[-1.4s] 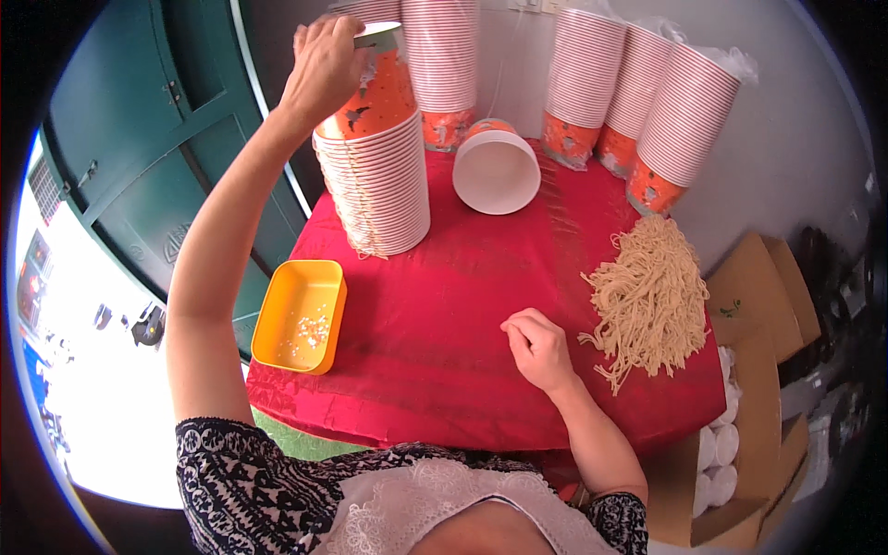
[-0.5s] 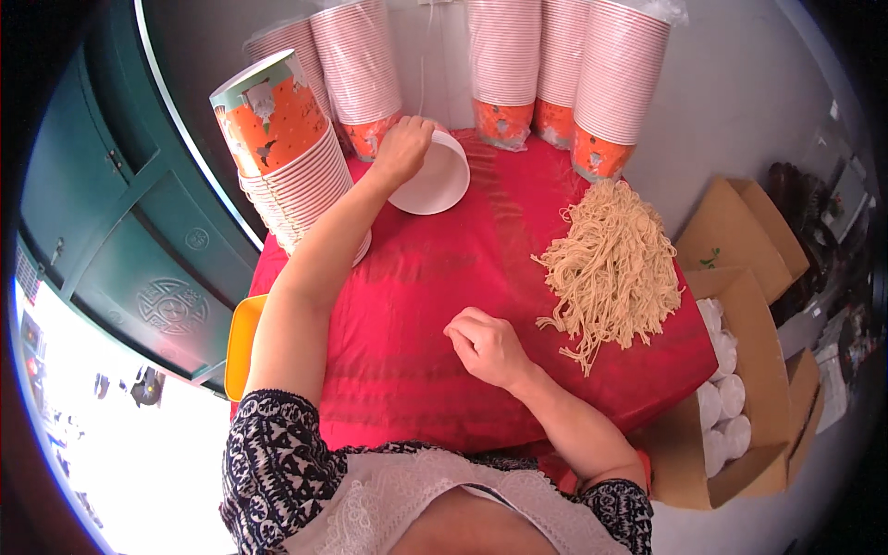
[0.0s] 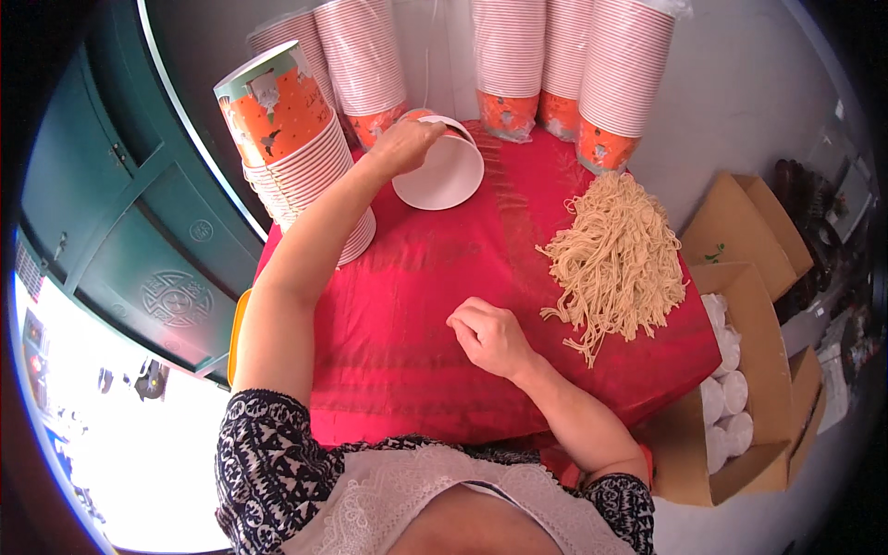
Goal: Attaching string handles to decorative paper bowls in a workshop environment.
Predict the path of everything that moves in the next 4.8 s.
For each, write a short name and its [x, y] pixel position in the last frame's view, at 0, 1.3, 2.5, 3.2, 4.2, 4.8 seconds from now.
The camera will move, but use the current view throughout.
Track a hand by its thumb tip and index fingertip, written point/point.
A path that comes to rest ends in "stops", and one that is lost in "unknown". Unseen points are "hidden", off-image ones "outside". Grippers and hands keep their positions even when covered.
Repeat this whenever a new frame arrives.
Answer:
orange patterned paper bowl: [438, 168] [412, 272] stops
piece of beige twine: hidden hidden [590, 348] [486, 370] [515, 317] [516, 308]
left hand: [420, 143]/[436, 134] [349, 277]/[357, 265] [366, 365]/[379, 361] [452, 385]/[452, 374] [401, 281]/[406, 277] [434, 299]/[450, 286]
right hand: [457, 321]/[454, 322] [612, 319]/[613, 315] [595, 362]/[603, 361] [474, 374]/[484, 373] [469, 320]/[480, 330] [463, 312]/[473, 320]

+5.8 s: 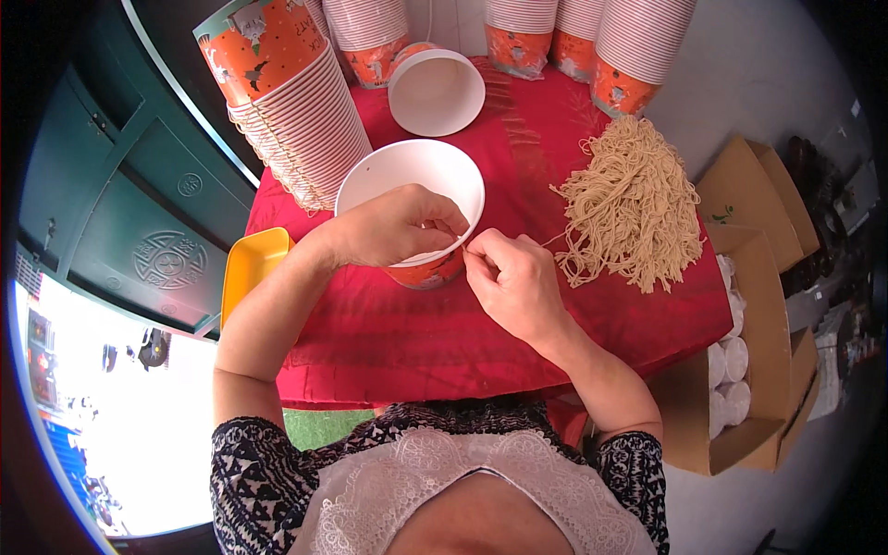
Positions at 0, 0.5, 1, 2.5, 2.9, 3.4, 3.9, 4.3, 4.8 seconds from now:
orange patterned paper bowl: [413, 210] [417, 210] [429, 219] [435, 219] [435, 223] [433, 220] stops
piece of beige twine: [530, 250] [529, 250] [530, 266] [502, 229] [502, 238] [499, 230] [496, 220] [498, 225] [503, 234]
left hand: [448, 245]/[463, 238] [451, 244]/[448, 244] [447, 242]/[430, 248] [482, 250]/[482, 249] [487, 248]/[480, 246] [472, 246]/[474, 235] [471, 241]/[471, 231] [477, 242]/[476, 230] [467, 229]/[465, 233]
right hand: [472, 257]/[482, 264] [469, 255]/[477, 257] [475, 301]/[478, 295] [496, 251]/[501, 243] [496, 258]/[506, 256] [501, 243]/[497, 229] [502, 235]/[491, 212] [492, 246]/[494, 233] [498, 261]/[507, 260]

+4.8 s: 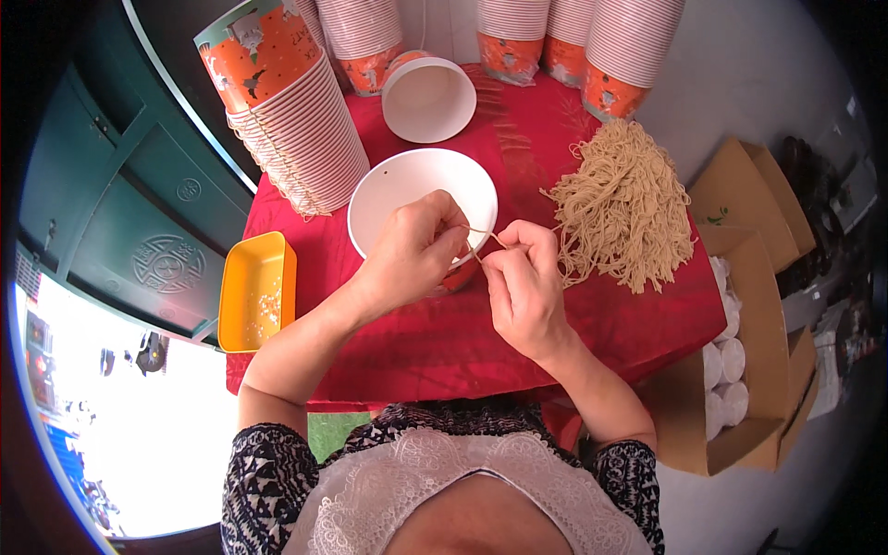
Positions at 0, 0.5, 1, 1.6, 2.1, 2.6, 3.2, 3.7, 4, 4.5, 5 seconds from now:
orange patterned paper bowl: [423, 216] [419, 214] [423, 214] [421, 214] [423, 214] [422, 215] [424, 216] [447, 226] [472, 261] [431, 242] [442, 262]
piece of beige twine: [491, 236] [486, 245] [497, 242] [498, 240] [500, 241] [495, 257] [494, 260] [540, 239] [571, 229] [535, 275] [542, 188]
left hand: [456, 231]/[455, 235] [450, 225]/[448, 222] [446, 258]/[449, 251] [453, 239]/[453, 232] [446, 251]/[455, 242] [446, 256]/[448, 252] [437, 252]/[436, 256] [385, 231]/[404, 217] [388, 245]/[429, 220] [396, 303]/[400, 297] [392, 335]/[410, 334]
right hand: [487, 262]/[495, 261] [488, 266]/[491, 263] [476, 244]/[479, 240] [469, 252]/[468, 247] [473, 248]/[469, 255] [488, 263]/[492, 250] [498, 264]/[506, 270] [549, 244]/[552, 245] [585, 235]/[585, 239] [565, 318]/[565, 320] [662, 246]/[646, 234]

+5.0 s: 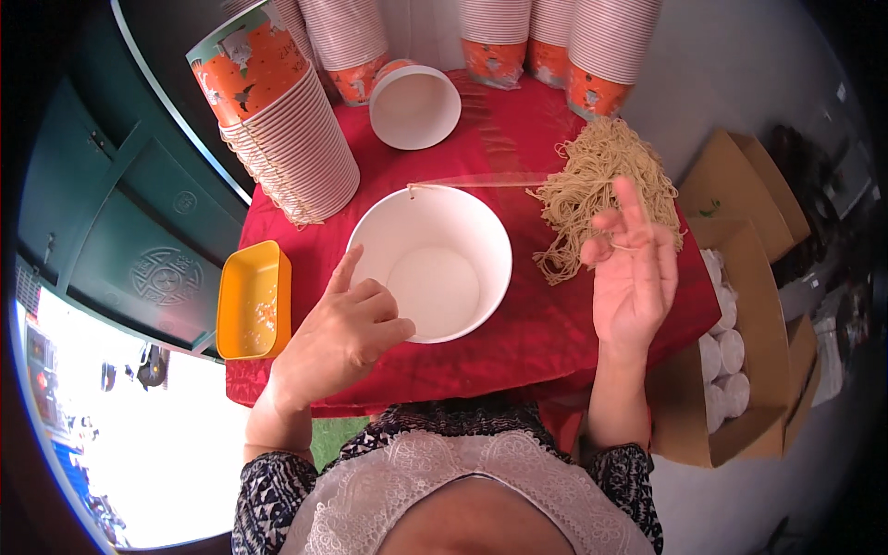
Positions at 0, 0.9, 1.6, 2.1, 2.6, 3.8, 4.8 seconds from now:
orange patterned paper bowl: [430, 262] [408, 253] stops
piece of beige twine: [520, 185] [478, 250] [448, 249] [470, 252] stops
left hand: [384, 335]/[401, 333] [476, 335]/[479, 309] [461, 327]/[453, 324] [438, 271]/[443, 254] [438, 279]/[445, 273] [447, 287]/[460, 275] [452, 288]/[459, 279]
right hand: [644, 236]/[627, 224] [563, 266]/[559, 280] [520, 312]/[524, 288] [487, 300]/[493, 301] [486, 302]/[491, 303] [476, 296]/[479, 293] [472, 292]/[477, 291]

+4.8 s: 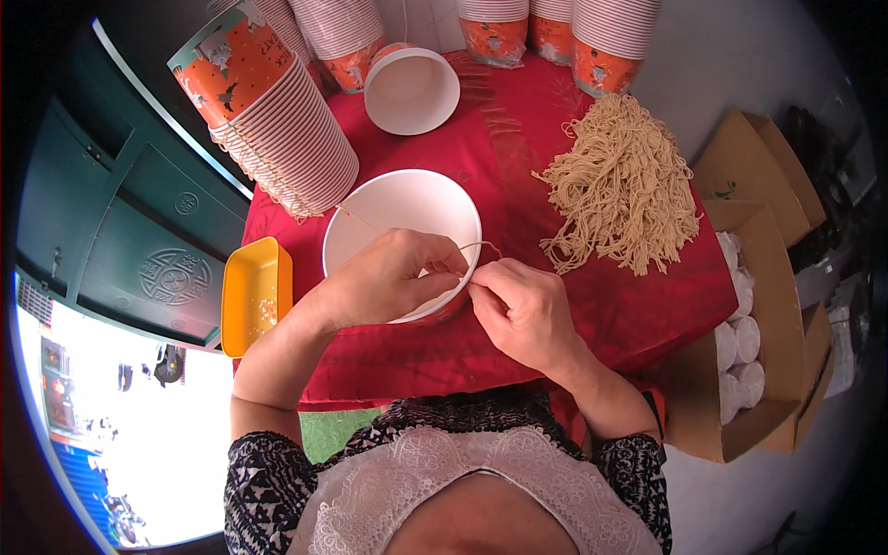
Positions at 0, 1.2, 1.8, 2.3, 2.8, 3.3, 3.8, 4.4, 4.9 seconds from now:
piece of beige twine: [468, 244] [456, 248] [406, 248] [447, 249] [446, 250] [441, 254] [447, 264] [439, 262] [429, 261]
left hand: [451, 282]/[459, 272] [453, 283]/[453, 292] [465, 273]/[466, 269] [463, 280]/[459, 277] [455, 284]/[450, 271] [449, 274]/[434, 274] [451, 280]/[437, 278] [442, 265]/[435, 272] [426, 258]/[416, 261]
right hand: [473, 286]/[477, 285] [482, 287]/[482, 277] [442, 248]/[416, 239] [479, 269]/[479, 256] [474, 288]/[478, 287] [470, 273]/[459, 259] [471, 273]/[468, 265] [481, 291]/[490, 292] [476, 296]/[482, 293]

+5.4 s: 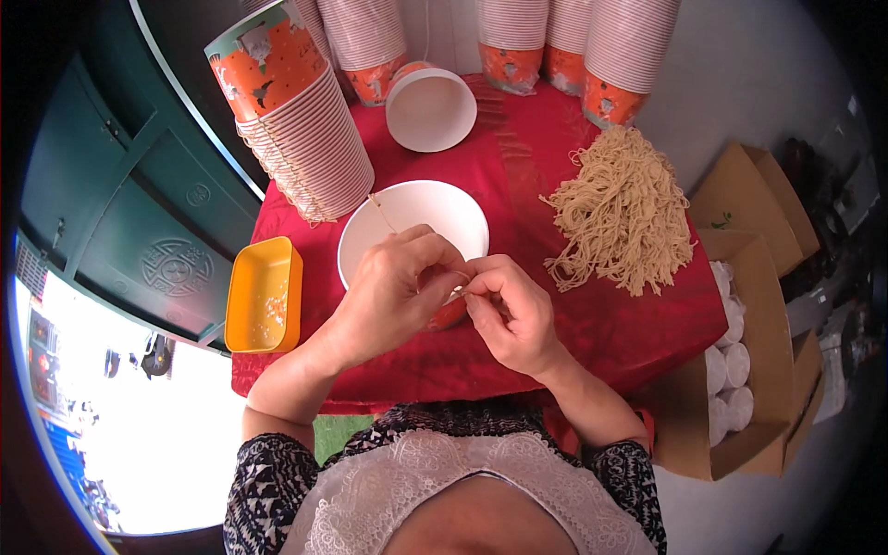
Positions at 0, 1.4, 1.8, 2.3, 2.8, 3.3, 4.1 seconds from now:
orange patterned paper bowl: [415, 253] [424, 254] [428, 254] [427, 255] [430, 255] [424, 258] [290, 197]
piece of beige twine: [441, 275] [441, 272] [432, 262] [451, 256] [458, 249] [453, 242] [407, 241]
left hand: [454, 280]/[453, 273] [452, 303]/[460, 296] [452, 319]/[456, 308] [448, 318]/[448, 317] [444, 325]/[451, 329] [359, 320]/[355, 310] [232, 296]/[224, 294]
right hand: [467, 299]/[471, 290] [468, 314]/[474, 307] [473, 308]/[469, 315] [493, 280]/[500, 282] [501, 268]/[510, 274] [483, 308]/[470, 290] [460, 284]/[457, 249]

